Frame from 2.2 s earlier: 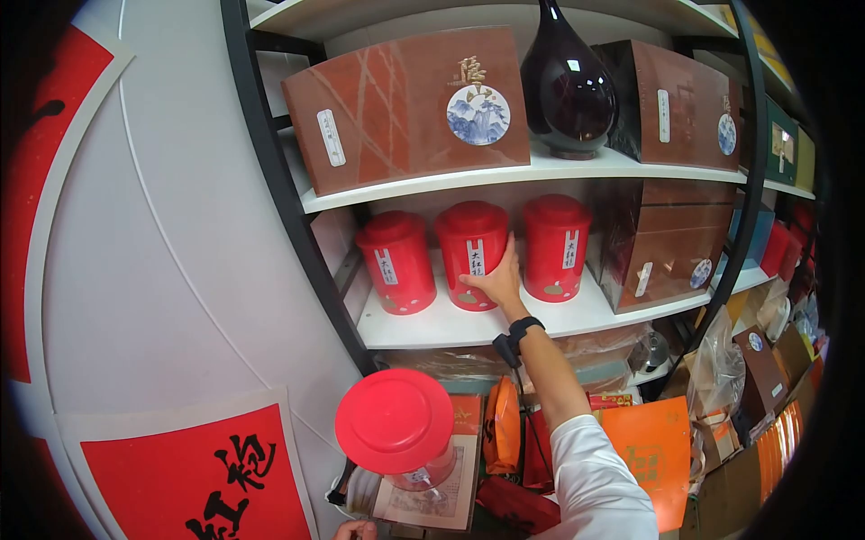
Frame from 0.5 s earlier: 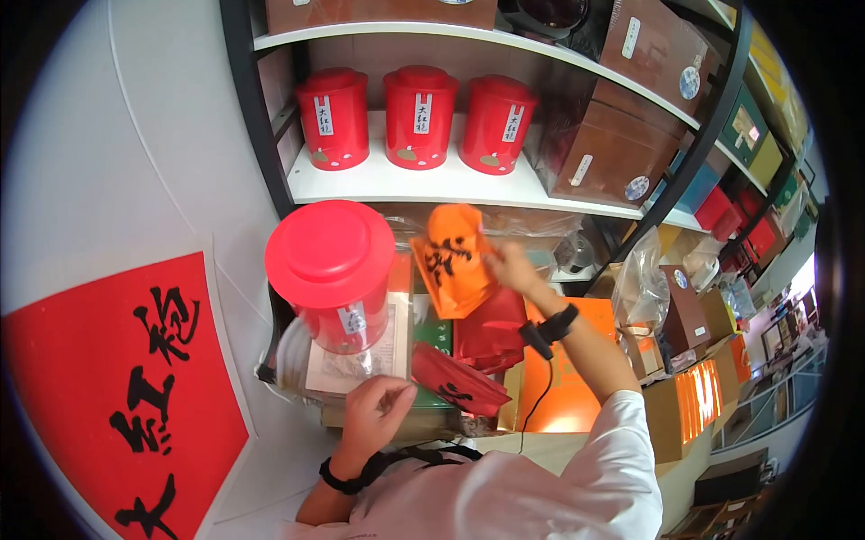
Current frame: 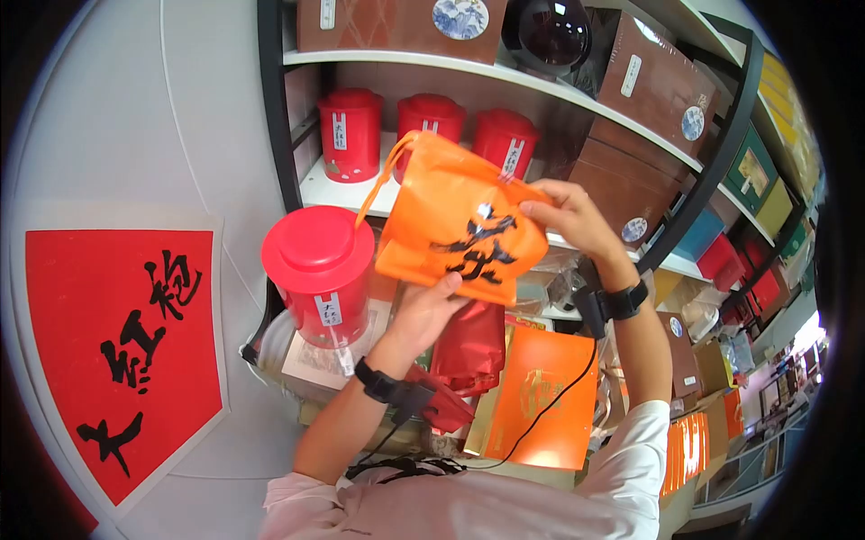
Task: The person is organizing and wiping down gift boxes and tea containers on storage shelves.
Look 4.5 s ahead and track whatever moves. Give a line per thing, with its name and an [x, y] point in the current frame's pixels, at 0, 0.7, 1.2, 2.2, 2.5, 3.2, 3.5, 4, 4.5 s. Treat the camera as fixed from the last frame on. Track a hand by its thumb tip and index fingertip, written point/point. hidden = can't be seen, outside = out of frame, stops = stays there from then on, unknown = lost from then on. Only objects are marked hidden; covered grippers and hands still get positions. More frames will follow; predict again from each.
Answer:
orange tea pouch with black character: [459, 223] [457, 127] [435, 105] [441, 112] [439, 109] [423, 178] stops
left hand: [455, 276]/[454, 246] [447, 202]/[436, 187] [464, 352]/[468, 331] [461, 386]/[470, 372] [464, 386]/[472, 377] [460, 406]/[468, 394] [460, 409]/[472, 397] [418, 412]/[429, 398] [370, 402]/[379, 392]
right hand: [524, 207]/[517, 204] [481, 139]/[490, 127] [467, 98]/[467, 97] [472, 114]/[481, 103] [471, 107]/[479, 98] [442, 191]/[464, 166] [442, 197]/[463, 173] [472, 213]/[475, 212] [455, 222]/[469, 205]

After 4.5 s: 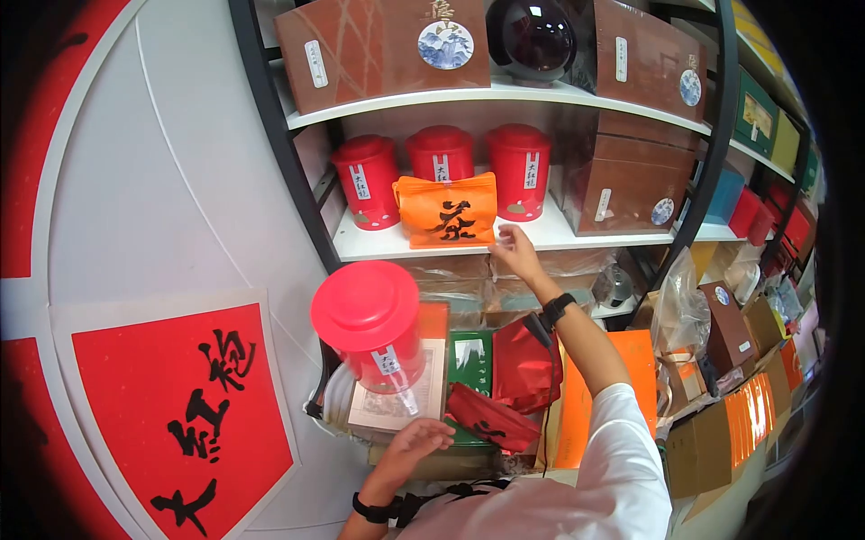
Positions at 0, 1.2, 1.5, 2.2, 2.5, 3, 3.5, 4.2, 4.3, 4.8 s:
orange tea pouch with black character: [447, 212] [652, 365] [697, 409] [676, 468] [648, 461] [630, 482] [655, 461] [658, 455] [656, 454] [642, 467]
orange gift bag with ribbon handles: [601, 391] [601, 391] [601, 391] [601, 391] [601, 391] [601, 391] [601, 391] [601, 391] [601, 391] [638, 388]
left hand: [438, 438]/[445, 428] [460, 438]/[453, 452] [537, 459]/[535, 466] [650, 469]/[647, 456] [636, 448]/[632, 443] [608, 490]/[608, 481] [629, 479]/[627, 471] [663, 460]/[654, 458] [667, 455]/[656, 455] [654, 463]/[640, 467]
right hand: [490, 247]/[500, 227] [683, 366]/[686, 355] [713, 409]/[715, 400] [696, 462]/[696, 450] [706, 454]/[708, 445] [698, 445]/[698, 435] [677, 423]/[670, 413] [666, 446]/[662, 442] [666, 443]/[662, 439] [656, 430]/[646, 424]

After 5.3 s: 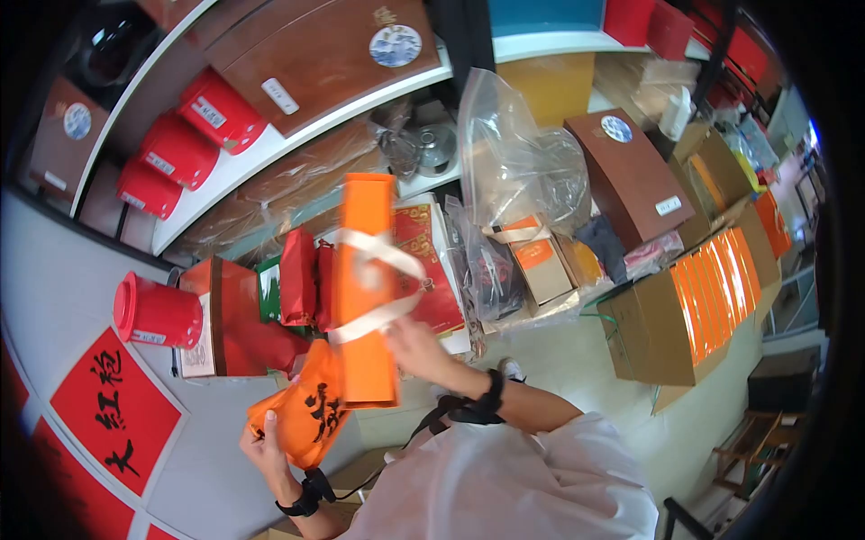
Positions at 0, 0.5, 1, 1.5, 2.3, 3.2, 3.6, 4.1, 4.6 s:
orange tea pouch with black character: [303, 410] [291, 404] [292, 403] [286, 460] [471, 507] [659, 474] [704, 384] [716, 375] [682, 418]
orange gift bag with ribbon handles: [369, 288] [330, 290] [342, 299] stops
dark grey cleaning cloth: [601, 247] [601, 247] [601, 247] [590, 233] [565, 497] [674, 390] [695, 383] [711, 350] [696, 431]
left hand: [270, 411]/[272, 410] [274, 399]/[273, 396] [264, 414]/[264, 412] [257, 492]/[265, 486] [424, 532]/[424, 519] [633, 497]/[632, 471] [685, 432]/[683, 409] [710, 432]/[696, 403] [664, 481]/[656, 447]
right hand: [386, 334]/[389, 323] [338, 310]/[338, 294] [388, 338]/[386, 316] [591, 252]/[599, 223] [592, 492]/[566, 475] [677, 419]/[673, 387] [698, 414]/[703, 400] [718, 378]/[717, 358] [705, 437]/[707, 423]

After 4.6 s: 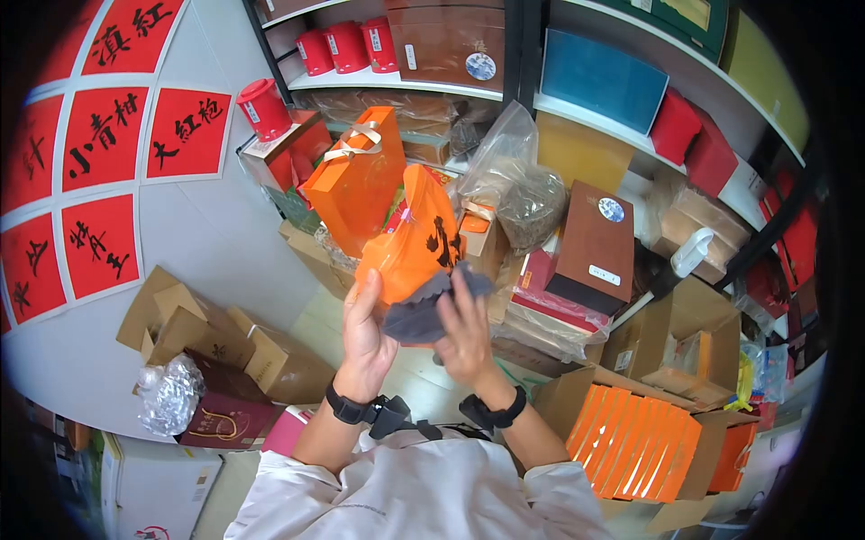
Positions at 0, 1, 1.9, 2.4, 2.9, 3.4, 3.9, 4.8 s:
orange tea pouch with black character: [414, 243] [416, 302] [430, 310] [425, 321] [409, 351] [392, 348] [359, 332] hidden
dark grey cleaning cloth: [430, 308] [468, 249] [479, 362] [385, 396] [367, 295] [325, 298] [305, 297] [295, 318]
left hand: [368, 271]/[388, 254] [357, 312]/[386, 299] [379, 328]/[387, 305] [400, 339]/[437, 331] [398, 332]/[434, 326] [377, 324]/[408, 320] [331, 311]/[358, 305] unknown
right hand: [436, 333]/[435, 292] [487, 239]/[486, 211] [469, 366]/[470, 345] [401, 426]/[396, 376] [390, 325]/[399, 277] [357, 328]/[361, 289] [332, 317]/[336, 286] [311, 348]/[330, 306]

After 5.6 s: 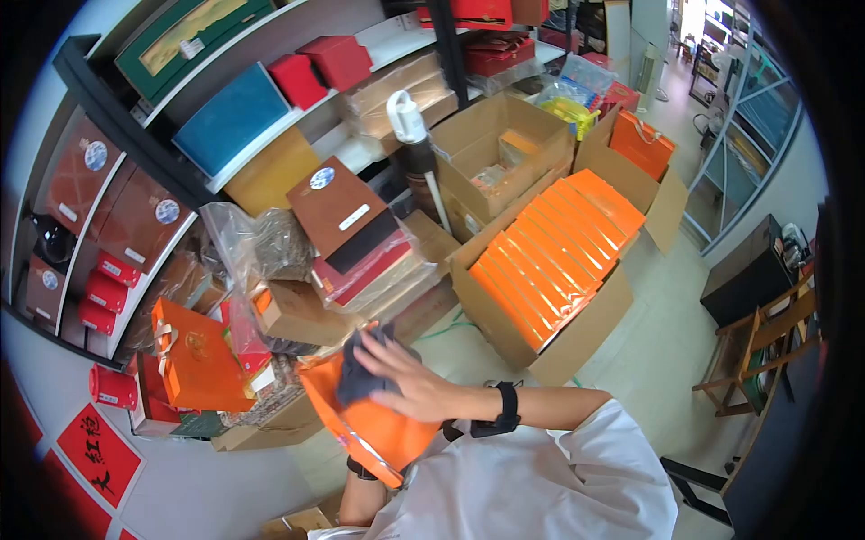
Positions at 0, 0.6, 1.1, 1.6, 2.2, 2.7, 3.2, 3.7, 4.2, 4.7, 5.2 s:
orange tea pouch with black character: hidden hidden hidden [359, 292] [389, 290] [388, 290] [380, 274] [405, 261] [416, 221] [352, 231] [266, 221]
dark grey cleaning cloth: [365, 367] [434, 314] [446, 296] [376, 314] [373, 257] [383, 266] [388, 247] [420, 228] [460, 228] [421, 240] [355, 233]
right hand: [376, 397]/[358, 349] [446, 329]/[445, 292] [436, 301]/[442, 266] [361, 333]/[362, 293] [345, 237]/[350, 218] [360, 271]/[362, 241] [368, 242]/[368, 253] [407, 216]/[405, 209] [438, 199]/[416, 208] [397, 193]/[377, 204] [320, 230]/[308, 236]

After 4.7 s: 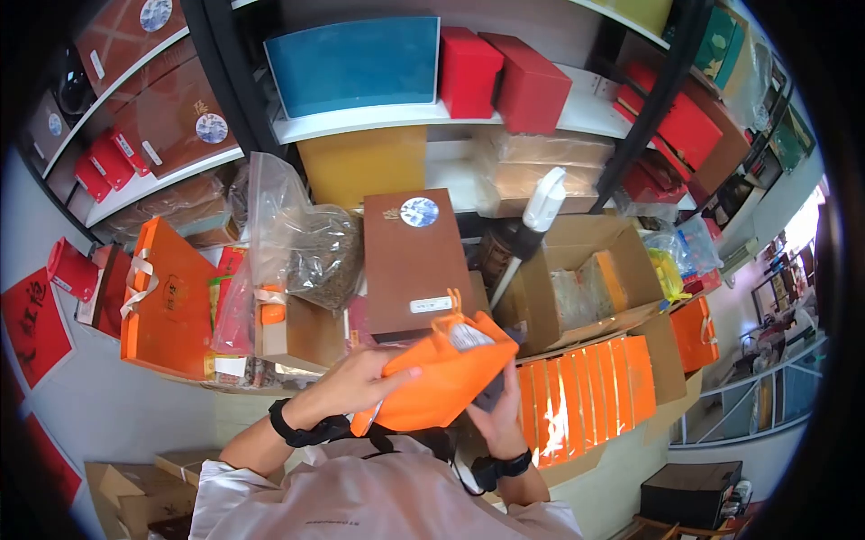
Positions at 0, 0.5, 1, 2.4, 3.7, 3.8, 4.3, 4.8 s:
orange tea pouch with black character: [439, 374] [333, 288] [287, 228] [364, 227] [263, 255] [268, 256] [292, 238] [390, 174]
dark grey cleaning cloth: [491, 389] [427, 334] [384, 302] [406, 231] stops
shiny red tea packet: hidden hidden hidden [547, 89] [447, 262] [421, 266] [400, 261] [400, 261]
left hand: [417, 374]/[413, 363] [284, 254]/[297, 263] [242, 222]/[251, 226] [333, 227]/[333, 247] [220, 258]/[226, 274] [229, 258]/[233, 271] [252, 255]/[254, 256] [381, 157]/[397, 148]
right hand: [514, 355]/[480, 340] [400, 347]/[376, 327] [377, 291]/[363, 299] [548, 107]/[562, 98] [489, 286]/[474, 275] [456, 279]/[444, 271] [491, 157]/[495, 123] [408, 201]/[421, 151]

